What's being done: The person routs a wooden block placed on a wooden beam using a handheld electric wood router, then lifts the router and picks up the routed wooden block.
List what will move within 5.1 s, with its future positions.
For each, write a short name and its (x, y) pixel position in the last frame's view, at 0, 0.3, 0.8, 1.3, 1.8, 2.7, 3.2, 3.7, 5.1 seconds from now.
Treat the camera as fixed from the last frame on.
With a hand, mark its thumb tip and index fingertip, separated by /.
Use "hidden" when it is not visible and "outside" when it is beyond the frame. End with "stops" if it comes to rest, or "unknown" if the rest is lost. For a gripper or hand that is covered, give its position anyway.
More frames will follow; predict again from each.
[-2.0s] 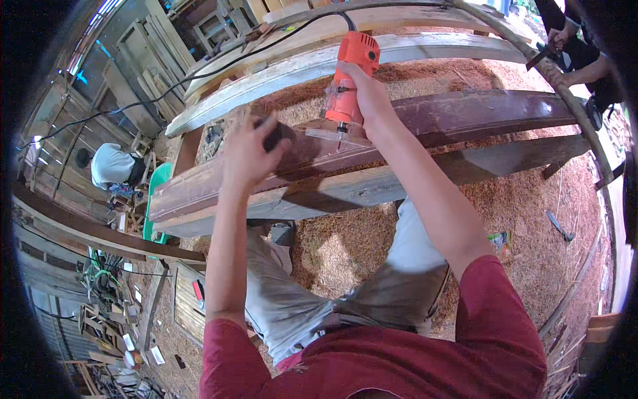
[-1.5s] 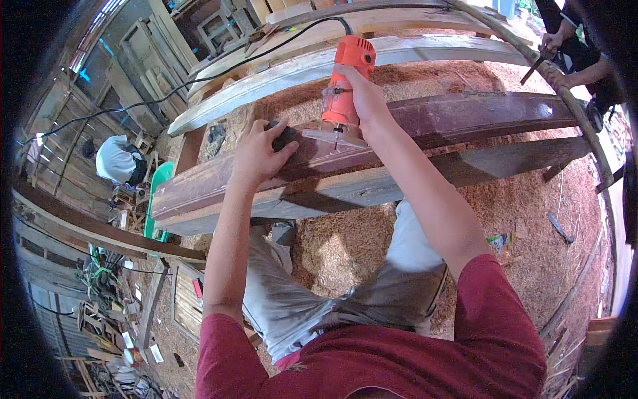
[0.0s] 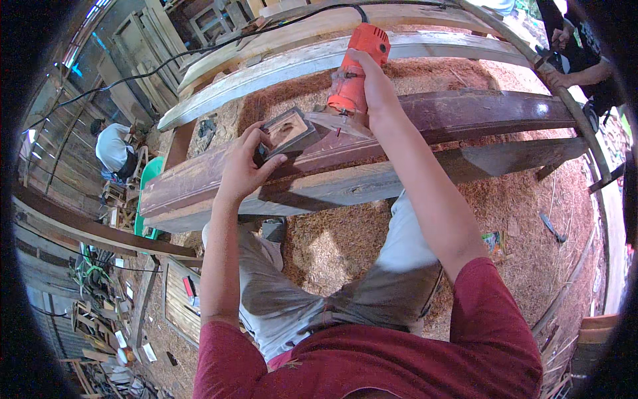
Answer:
orange handheld wood router: (355, 80) (358, 78) (359, 78) (355, 78) (355, 78) (357, 77) (356, 75) (335, 84) (330, 87)
dark hollowed wooden block: (286, 134) (287, 134) (289, 133) (285, 136) (289, 140) (291, 140) (291, 139) (291, 144) (297, 154)
left hand: (279, 156)/(267, 145) (281, 158)/(267, 135) (281, 160)/(269, 135) (289, 163)/(267, 140) (288, 174)/(252, 137) (292, 170)/(259, 131) (293, 167)/(262, 132) (321, 160)/(285, 116) (335, 157)/(285, 126)
right hand: (351, 51)/(346, 64) (353, 52)/(348, 63) (353, 51)/(348, 61) (350, 51)/(344, 62) (350, 51)/(343, 63) (353, 49)/(347, 62) (354, 47)/(346, 60) (329, 55)/(322, 64) (317, 73)/(315, 68)

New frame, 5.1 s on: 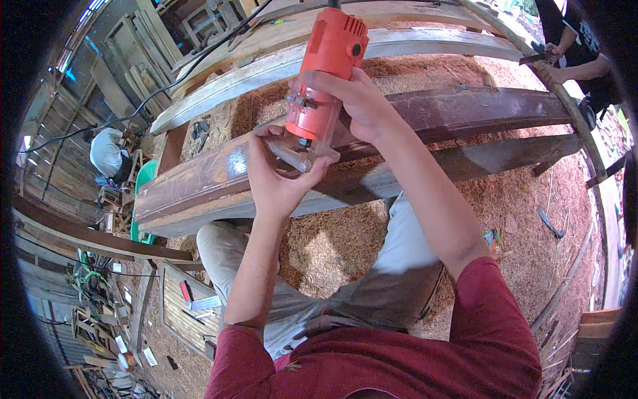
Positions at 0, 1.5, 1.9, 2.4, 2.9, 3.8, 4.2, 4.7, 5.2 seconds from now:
orange handheld wood router: (322, 88) (373, 64) (372, 69) (370, 69) (378, 66) (350, 72) (322, 83) (324, 88) (356, 92)
dark hollowed wooden block: (289, 158) (277, 140) (276, 142) (270, 143) (275, 139) (280, 149) stops
left hand: (329, 160)/(277, 129) (291, 180)/(253, 119) (296, 177)/(252, 130) (296, 179)/(247, 144) (296, 173)/(253, 133) (228, 149)/(225, 123) (277, 93)/(261, 52) (336, 39)/(309, 12) (382, 39)/(359, 19)
right hand: (309, 73)/(307, 68) (387, 40)/(355, 36) (400, 57)/(357, 38) (406, 57)/(357, 35) (391, 49)/(363, 34) (343, 53)/(336, 48) (297, 104)/(300, 78) (301, 129)/(301, 92) (331, 120)/(330, 92)

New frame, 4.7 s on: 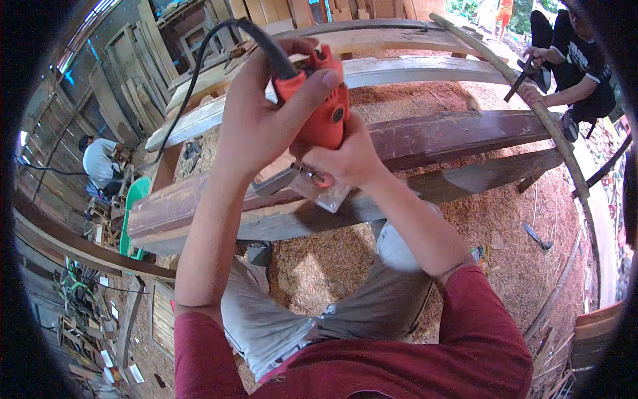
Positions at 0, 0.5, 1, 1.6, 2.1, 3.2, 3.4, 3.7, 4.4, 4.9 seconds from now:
orange handheld wood router: (318, 120) (346, 124) (371, 113) (322, 104) (290, 111) (283, 113) stops
dark hollowed wooden block: (276, 180) (276, 180) (276, 180) (269, 167) (262, 172) stops
left hand: (331, 78)/(308, 51) (370, 79)/(351, 57) (252, 156)/(247, 132) (282, 207)/(261, 151) stops
right hand: (296, 156)/(296, 122) (323, 149)/(322, 123) (350, 111)/(350, 100) (307, 91)/(309, 76) (270, 112)/(277, 99) (259, 125)/(269, 110) stops

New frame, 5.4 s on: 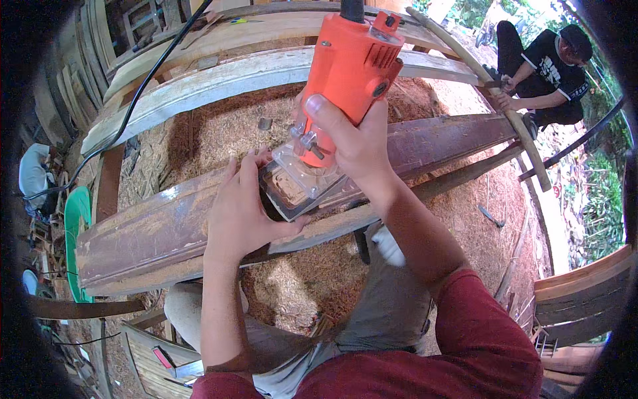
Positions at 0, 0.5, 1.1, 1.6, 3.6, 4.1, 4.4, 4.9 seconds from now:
orange handheld wood router: (341, 98) (332, 100) (333, 97) (311, 99) (337, 99) (340, 99) (341, 100) (354, 98)
left hand: (301, 221)/(264, 156) (301, 219)/(263, 155) (299, 222)/(262, 156) (299, 221)/(255, 157) (298, 224)/(248, 155) stops
right hand: (302, 106)/(308, 89) (292, 115)/(305, 88) (293, 111)/(305, 88) (275, 119)/(285, 91) (295, 123)/(304, 93) (299, 120)/(308, 97) (300, 121)/(311, 97) (320, 106)/(323, 89)

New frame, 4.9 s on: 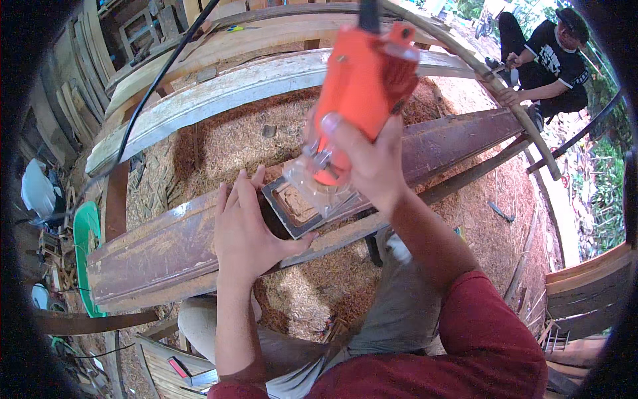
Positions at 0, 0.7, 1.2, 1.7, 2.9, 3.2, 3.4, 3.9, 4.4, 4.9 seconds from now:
orange handheld wood router: (355, 110) (366, 113) (350, 116) (344, 120) (348, 121) (346, 116) (343, 114) (352, 121) (357, 119) (357, 117)
left hand: (304, 238)/(251, 170) (320, 247)/(262, 170) (313, 237)/(264, 170) stops
right hand: (320, 121)/(323, 101) (351, 110)/(344, 90) (316, 132)/(318, 107) (307, 136)/(312, 116) (305, 143)/(311, 117) (305, 140)/(310, 115) (303, 139)/(309, 113) (311, 142)/(315, 116) (319, 143)/(322, 116) (316, 141)/(321, 115)

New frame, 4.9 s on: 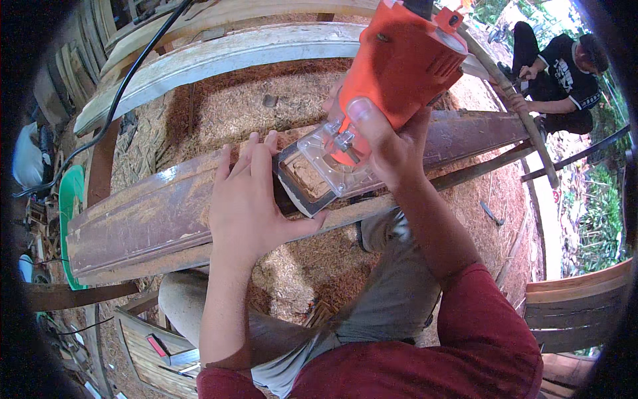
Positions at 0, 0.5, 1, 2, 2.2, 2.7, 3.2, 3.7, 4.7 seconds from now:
orange handheld wood router: (389, 88) (397, 97) (397, 95) (382, 89) (380, 90) (395, 96) (393, 89) (381, 83) (400, 94)
right hand: (341, 107)/(348, 80) (361, 114)/(364, 94) (358, 114)/(362, 80) (342, 105)/(347, 64) (341, 105)/(345, 67) (343, 116)/(351, 81) (341, 112)/(350, 84) (333, 98)/(341, 76) (356, 109)/(358, 77)

